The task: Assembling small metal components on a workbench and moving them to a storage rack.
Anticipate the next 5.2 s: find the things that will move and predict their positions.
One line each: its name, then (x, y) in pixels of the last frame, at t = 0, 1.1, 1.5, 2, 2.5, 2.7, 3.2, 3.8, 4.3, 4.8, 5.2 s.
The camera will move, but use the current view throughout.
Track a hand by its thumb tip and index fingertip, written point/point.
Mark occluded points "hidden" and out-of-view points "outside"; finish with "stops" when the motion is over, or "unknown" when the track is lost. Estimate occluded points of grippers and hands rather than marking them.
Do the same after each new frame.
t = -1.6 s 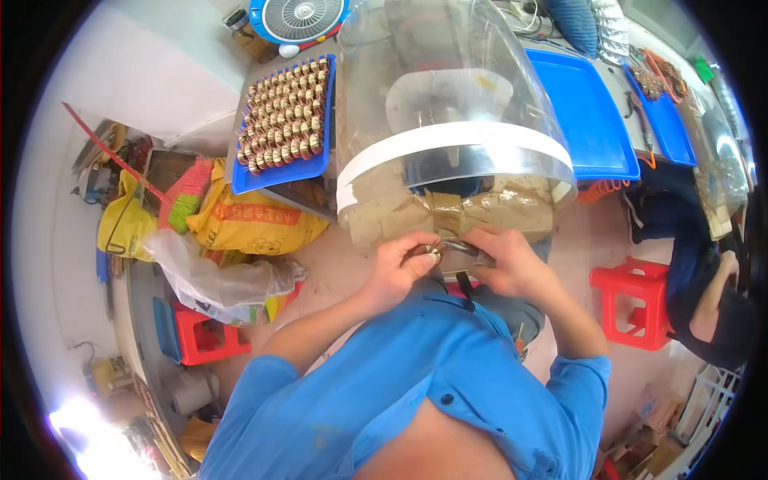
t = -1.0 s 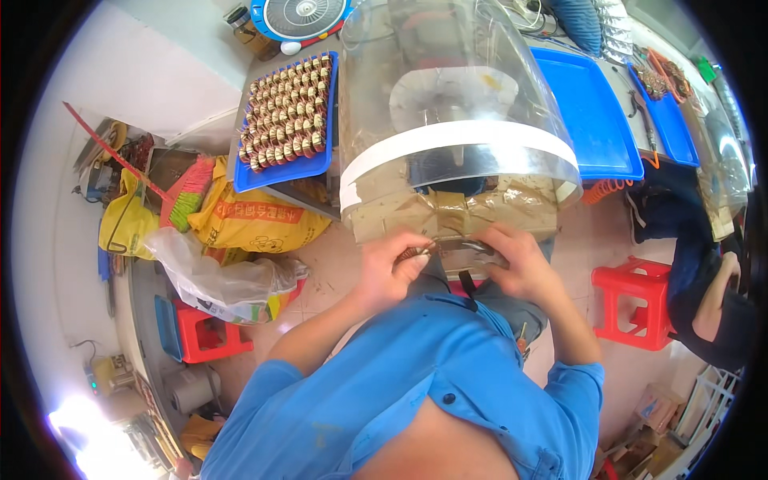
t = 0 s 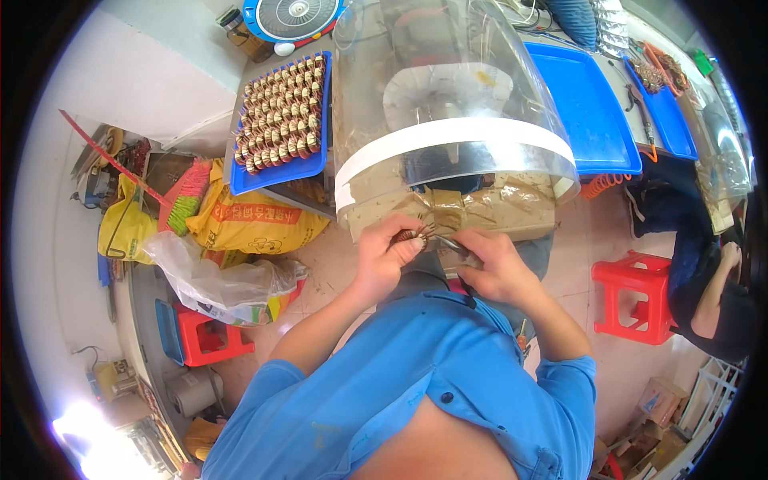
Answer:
copper-wound toroidal coil: (414, 236) (428, 272) (443, 240) (454, 203) (456, 194) (457, 196) (454, 189) (455, 193) (458, 197) (455, 193) (453, 189)
small pliers with pale handles: (457, 248) (463, 265) (505, 221) (482, 204) (481, 200) (480, 201) (477, 196) (478, 199) (481, 201) (476, 205) (474, 202)
left hand: (419, 243)/(420, 230) (432, 284)/(441, 272) (442, 252)/(453, 225) (455, 218)/(445, 190) (457, 203)/(442, 184) (458, 204)/(442, 184) (453, 192)/(443, 171) (453, 202)/(442, 180) (454, 198)/(447, 179) (451, 188)/(444, 171) (448, 184)/(440, 163)
right hand: (464, 270)/(452, 242) (488, 274)/(465, 256) (491, 242)/(492, 226) (467, 208)/(467, 192) (471, 192)/(464, 177) (471, 191)/(462, 176) (466, 182)/(463, 163) (466, 191)/(462, 176) (469, 198)/(463, 184) (466, 189)/(461, 179) (464, 184)/(459, 170)

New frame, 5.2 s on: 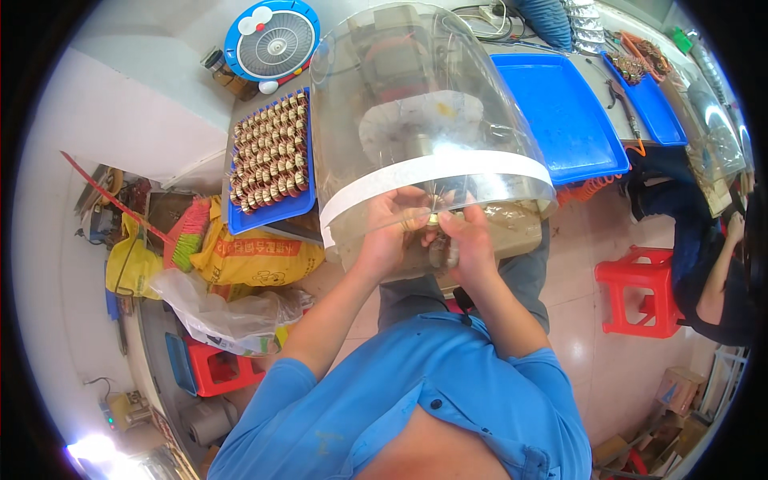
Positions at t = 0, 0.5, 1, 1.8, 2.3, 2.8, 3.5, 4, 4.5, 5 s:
copper-wound toroidal coil: (433, 217) (439, 229) (437, 225) (436, 217) (436, 222) (436, 226) (438, 220) (436, 218) (435, 230) (426, 238)
left hand: (428, 213)/(419, 193) (436, 236)/(425, 216) (431, 228)/(417, 215) (429, 210)/(416, 201) (431, 222)/(418, 209) (434, 229)/(414, 215) (435, 217)/(416, 210) (432, 213)/(414, 205) (431, 240)/(416, 224) (436, 253)/(431, 223)
right hand: (443, 211)/(438, 198) (452, 229)/(449, 214) (447, 215)/(438, 203) (445, 209)/(438, 192) (444, 215)/(439, 198) (446, 213)/(437, 202) (449, 204)/(438, 189) (446, 206)/(437, 190) (448, 227)/(445, 210) (437, 233)/(415, 220)

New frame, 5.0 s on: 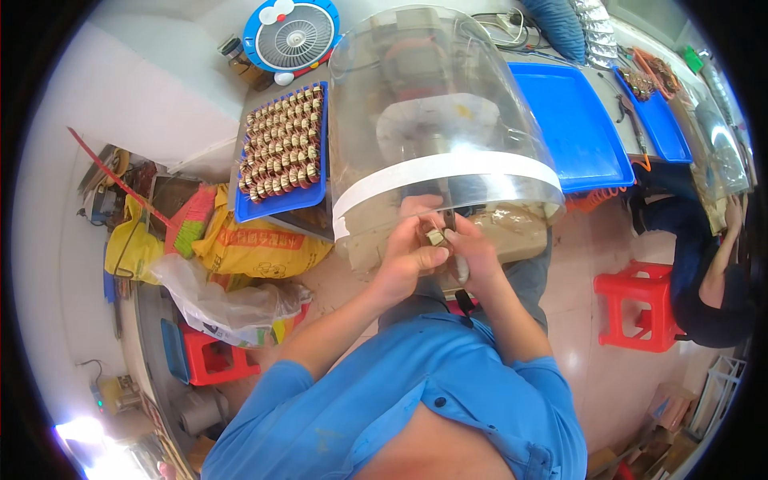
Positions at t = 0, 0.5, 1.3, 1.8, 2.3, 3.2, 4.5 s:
copper-wound toroidal coil: (436, 236) (444, 231) (449, 240) (443, 246) (447, 242) (453, 241) (448, 221)
small pliers with pale handles: (456, 240) (470, 229) (472, 231) (457, 235) (460, 238) (478, 229) (470, 222)
left hand: (446, 251)/(441, 222) (445, 235)/(447, 209) (449, 250)/(441, 218) (432, 236)/(436, 224) (426, 240)/(437, 220) (429, 239)/(437, 213) (439, 223)/(444, 208)
right hand: (447, 231)/(425, 218) (448, 243)/(452, 223) (462, 245)/(456, 231) (450, 256)/(453, 233) (451, 253)/(455, 232) (458, 248)/(464, 229) (456, 224)/(455, 207)

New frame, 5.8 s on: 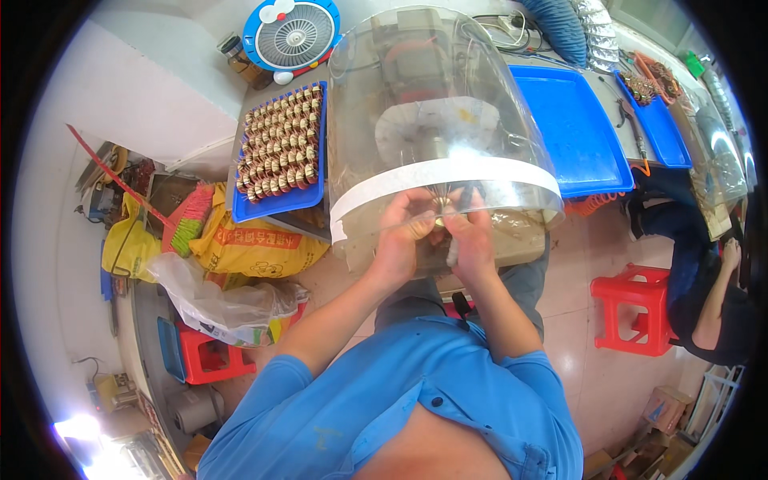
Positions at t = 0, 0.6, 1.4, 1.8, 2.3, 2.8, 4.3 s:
left hand: (432, 212)/(430, 198) (438, 227)/(438, 212) (434, 214)/(433, 204) (433, 211)/(431, 197) (439, 234)/(432, 219) (436, 232)/(426, 218) (442, 224)/(425, 213)
right hand: (446, 211)/(445, 194) (453, 229)/(455, 213) (451, 216)/(446, 203) (447, 211)/(444, 197) (449, 232)/(450, 218) (449, 221)/(444, 210) (451, 214)/(448, 197)

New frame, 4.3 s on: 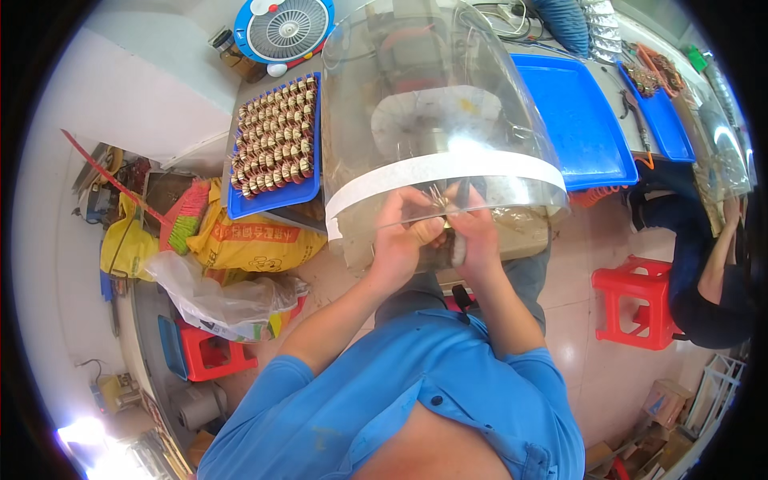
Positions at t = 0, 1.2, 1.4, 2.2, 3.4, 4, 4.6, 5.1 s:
copper-wound toroidal coil: (444, 221) (442, 227) (447, 226) (446, 225) (449, 231) (310, 287) (239, 190) (241, 199)
small pliers with pale handles: (461, 223) (465, 226) (468, 225) (463, 235) (475, 226) (444, 278) (508, 288) (615, 183)
left hand: (442, 218)/(425, 207) (442, 248)/(433, 212) (443, 241)/(437, 207) (439, 223)/(434, 202) (437, 247)/(432, 219) (310, 279)/(302, 268) (251, 193)/(244, 180) (223, 224)/(211, 205)
right hand: (452, 208)/(448, 190) (451, 231)/(449, 209) (454, 227)/(453, 208) (453, 216)/(450, 206) (447, 240)/(454, 223) (433, 304)/(427, 282) (494, 310)/(495, 288) (605, 192)/(609, 175)

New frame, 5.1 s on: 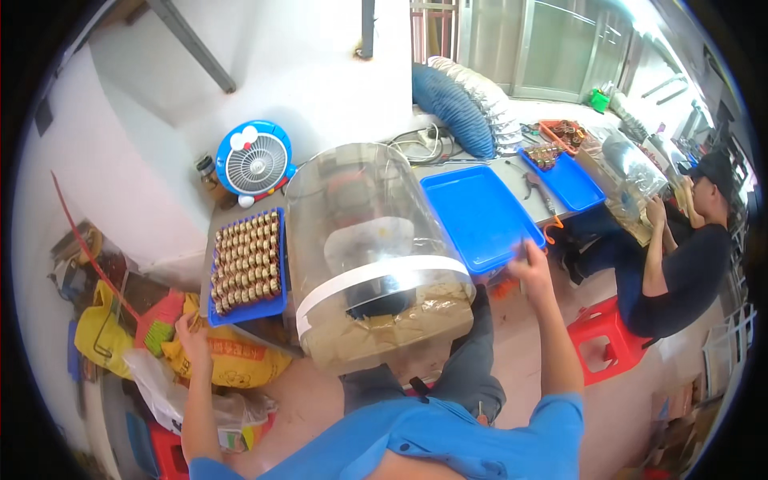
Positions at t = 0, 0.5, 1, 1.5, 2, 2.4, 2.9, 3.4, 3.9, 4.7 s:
small pliers with pale handles: (521, 253) (493, 229) stops
air blow gun with orange coiled hose: (534, 186) (534, 186) (534, 186) (581, 195) (599, 243) (581, 226) (522, 251) (441, 152) (405, 139) (543, 224)
left hand: (203, 330)/(193, 312) (221, 366)/(222, 358) (286, 418)/(290, 415) (285, 415)/(290, 411) (316, 409)/(318, 400) (311, 415)/(315, 409) (309, 418)/(313, 418) (295, 410)/(298, 406) (302, 412)/(304, 411) (311, 426)/(313, 425)
right hand: (512, 263)/(513, 249) (512, 219)/(513, 201) (543, 206)/(551, 198) (569, 218)/(573, 206) (591, 261)/(583, 234) (569, 239)/(567, 228) (528, 258)/(528, 251) (449, 159)/(450, 160) (421, 153)/(419, 148) (544, 241)/(539, 230)

